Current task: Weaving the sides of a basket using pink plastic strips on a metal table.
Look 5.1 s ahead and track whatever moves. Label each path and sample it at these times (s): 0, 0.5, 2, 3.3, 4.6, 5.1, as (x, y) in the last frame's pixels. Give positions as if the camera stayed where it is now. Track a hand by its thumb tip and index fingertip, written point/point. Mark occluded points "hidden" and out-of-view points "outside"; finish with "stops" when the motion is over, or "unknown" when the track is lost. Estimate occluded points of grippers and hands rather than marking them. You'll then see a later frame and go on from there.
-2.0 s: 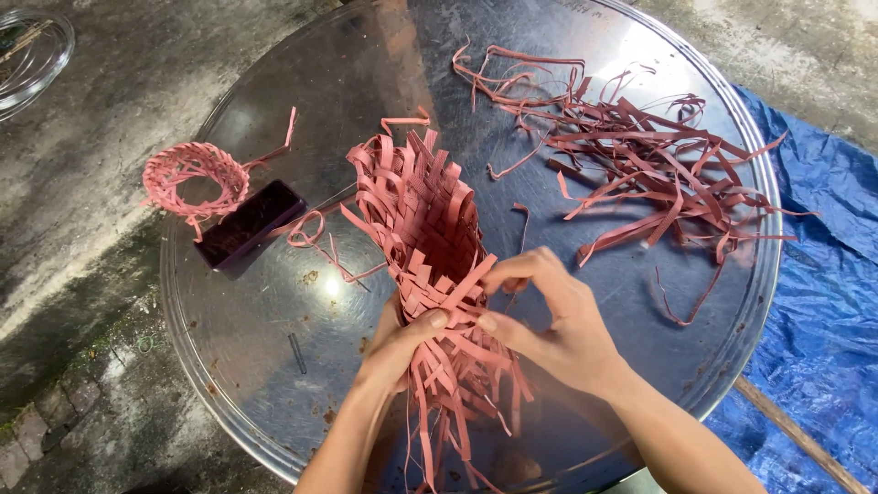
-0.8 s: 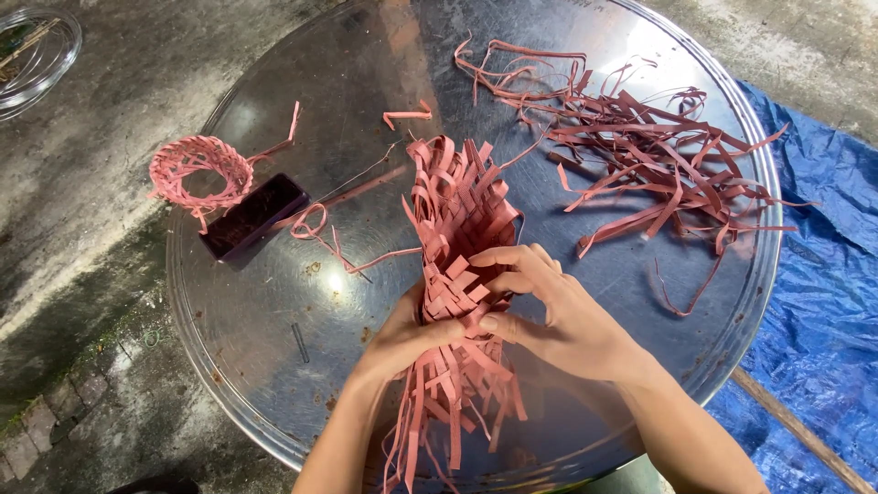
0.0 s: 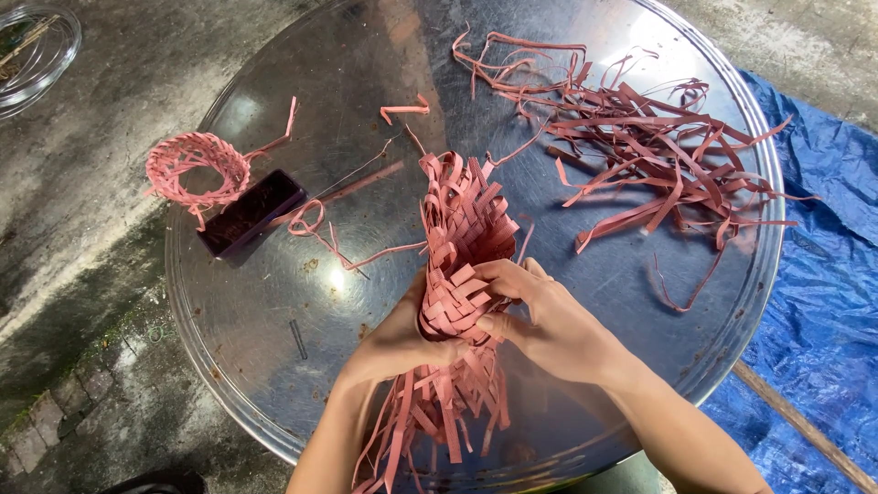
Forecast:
large pink woven basket: (460, 281) (460, 284) (454, 284) (446, 276) (417, 257) (416, 258)
left hand: (481, 361)/(454, 263) (472, 351)/(460, 257) (464, 349)/(438, 265) (442, 326)/(430, 250) (436, 318)/(402, 250) (448, 336)/(439, 267)
right hand: (471, 317)/(459, 279) (476, 315)/(466, 297) (492, 294)/(471, 287) (478, 290)/(468, 263) (486, 320)/(488, 280) (489, 307)/(475, 286)

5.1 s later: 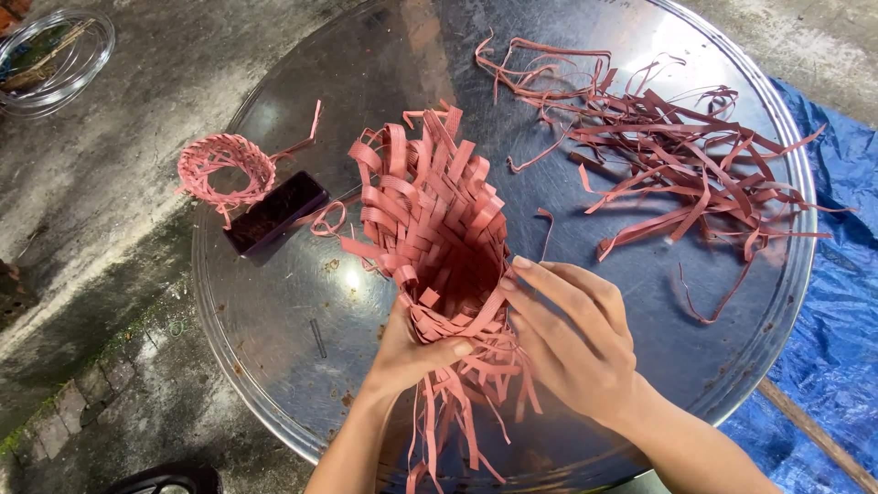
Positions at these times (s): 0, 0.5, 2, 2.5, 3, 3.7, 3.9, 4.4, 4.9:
large pink woven basket: (444, 261) (458, 263) (471, 280) (467, 284) (458, 279) (447, 276) (446, 275) (444, 268) (426, 267)
left hand: (474, 339)/(464, 271) (483, 352)/(461, 273) (454, 321)/(420, 278) (474, 314)/(485, 266) (472, 320)/(473, 261) (464, 314)/(458, 250) (465, 319)/(469, 256) (475, 318)/(477, 261) (459, 306)/(457, 271)
right hand: (518, 311)/(504, 291) (510, 318)/(507, 304) (504, 315)/(503, 322) (505, 324)/(498, 312) (499, 331)/(506, 322) (497, 322)/(493, 289) (499, 319)/(478, 299) (498, 320)/(492, 311) (493, 322)/(490, 300)

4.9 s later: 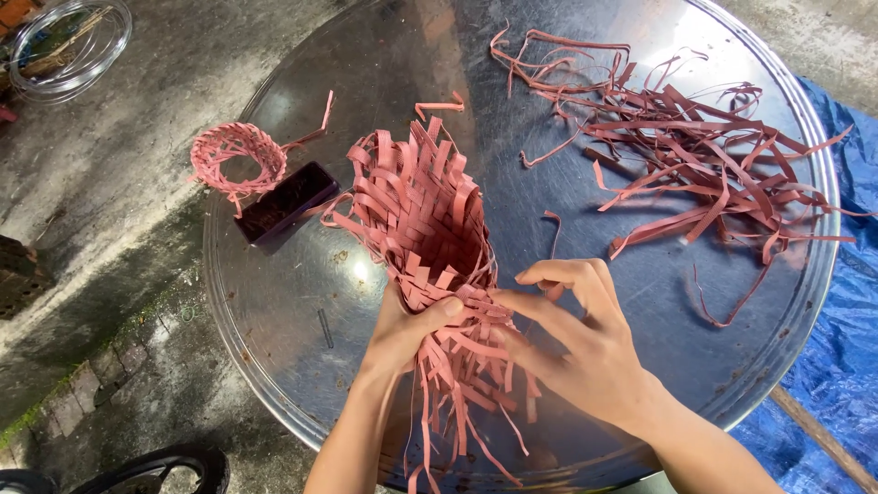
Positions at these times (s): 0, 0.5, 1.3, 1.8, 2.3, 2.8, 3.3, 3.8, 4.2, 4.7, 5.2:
large pink woven basket: (432, 263) (462, 266) (497, 291) (490, 297) (475, 298) (464, 310) (383, 130) (468, 222) (460, 230) (456, 235) (456, 260)
left hand: (465, 303)/(464, 268) (499, 319)/(498, 260) (454, 318)/(396, 233) (488, 324)/(492, 284) (489, 359)/(464, 307) (465, 351)/(435, 319) (343, 228)/(321, 235) (501, 320)/(493, 297) (482, 334)/(501, 331) (466, 315)/(454, 359) (484, 323)/(487, 303)
right hand: (499, 321)/(497, 299) (503, 315)/(498, 283) (513, 317)/(509, 313) (502, 324)/(505, 319) (491, 328)/(486, 325) (490, 339)/(485, 301) (686, 181)/(646, 164) (524, 269)/(520, 235) (514, 275)/(526, 240) (521, 276)/(528, 262) (541, 301)/(551, 268)

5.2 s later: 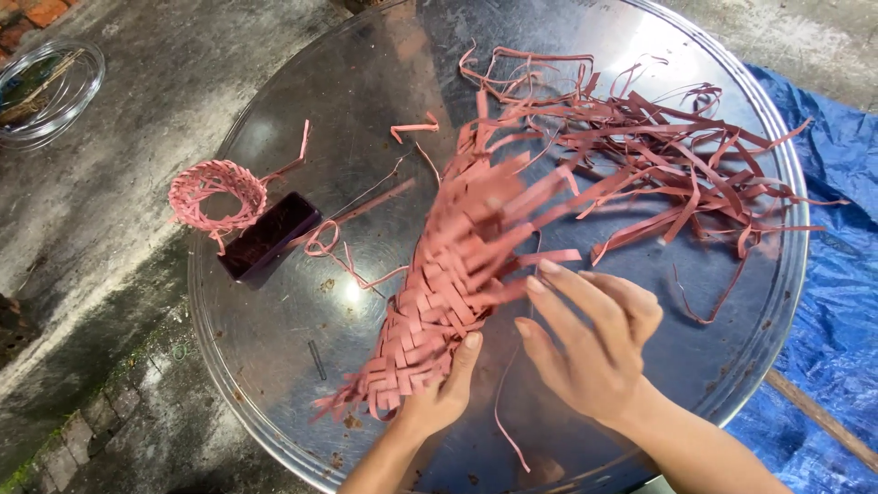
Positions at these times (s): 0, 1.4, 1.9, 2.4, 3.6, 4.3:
large pink woven basket: (442, 281) (450, 265) (430, 262) (441, 270) (433, 258) (439, 259)
left hand: (475, 343)/(477, 322) (433, 318)/(437, 292) (421, 315)/(411, 287) (443, 316)/(449, 314) (422, 303)/(416, 289) (420, 308)/(415, 297)
right hand: (525, 322)/(532, 288) (484, 348)/(449, 330) (479, 344)/(475, 331) (487, 331)/(483, 335) (461, 345)/(452, 319) (497, 313)/(486, 310)

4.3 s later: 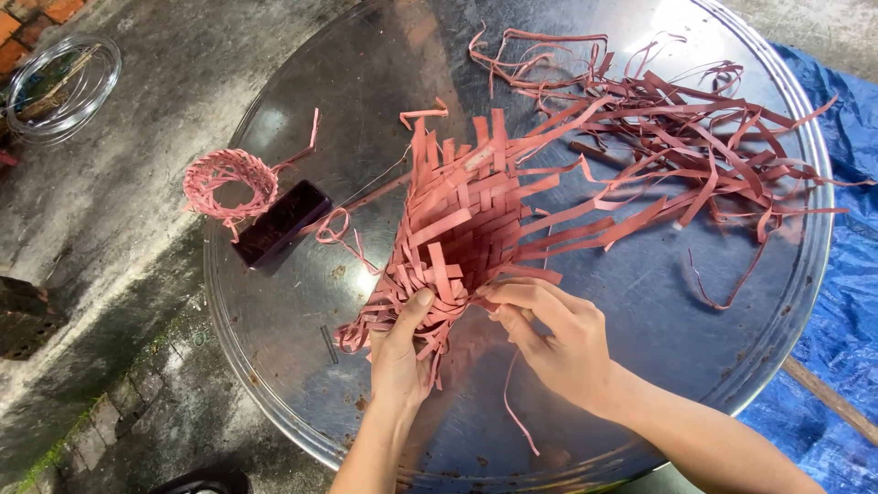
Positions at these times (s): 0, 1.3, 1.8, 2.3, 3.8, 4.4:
large pink woven basket: (446, 247) (450, 248) (400, 240) (390, 235) (422, 258) (440, 262)
pink plastic strip: hidden hidden hidden (629, 219) (470, 299) (623, 289)
left hand: (428, 296)/(423, 285) (444, 302)/(441, 286) (404, 294)/(386, 280) (398, 282)/(372, 276) (465, 302)/(456, 285) (485, 303)/(465, 272)
right hand: (504, 301)/(493, 298) (495, 301)/(500, 291) (562, 280)/(543, 259) (650, 213)/(628, 195) (490, 307)/(479, 292) (502, 285)/(493, 272)

